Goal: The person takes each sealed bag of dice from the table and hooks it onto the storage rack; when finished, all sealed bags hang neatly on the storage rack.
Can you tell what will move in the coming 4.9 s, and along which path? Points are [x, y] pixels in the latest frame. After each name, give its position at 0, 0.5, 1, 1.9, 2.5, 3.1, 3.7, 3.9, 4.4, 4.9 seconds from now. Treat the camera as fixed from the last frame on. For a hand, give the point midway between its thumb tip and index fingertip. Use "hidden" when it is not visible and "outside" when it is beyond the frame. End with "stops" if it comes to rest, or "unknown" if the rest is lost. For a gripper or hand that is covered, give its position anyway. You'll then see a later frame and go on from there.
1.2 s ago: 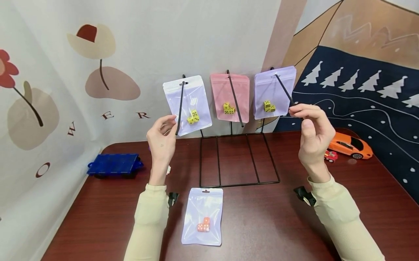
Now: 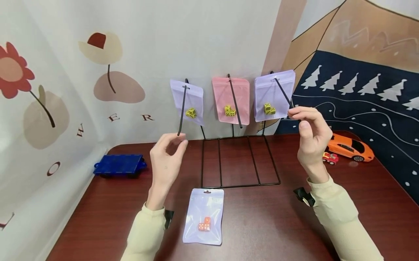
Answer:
purple bag of orange dice: [204, 216] [204, 216] [204, 216] [207, 217] [207, 212] [207, 200] [198, 182] [195, 176] [193, 170] [186, 164]
left hand: [180, 139] [184, 172] [186, 200] [186, 220] [186, 211] [185, 202] [174, 190] [170, 186] [167, 182] [159, 178]

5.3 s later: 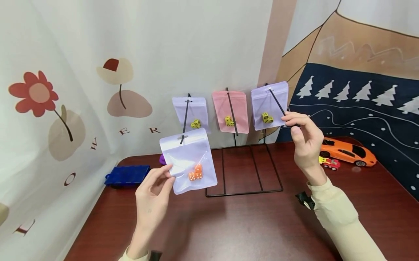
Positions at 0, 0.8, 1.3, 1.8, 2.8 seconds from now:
purple bag of orange dice: [189, 161] [192, 148] [193, 143] [193, 135] hidden
left hand: [167, 173] [172, 159] [173, 152] [174, 143] unknown

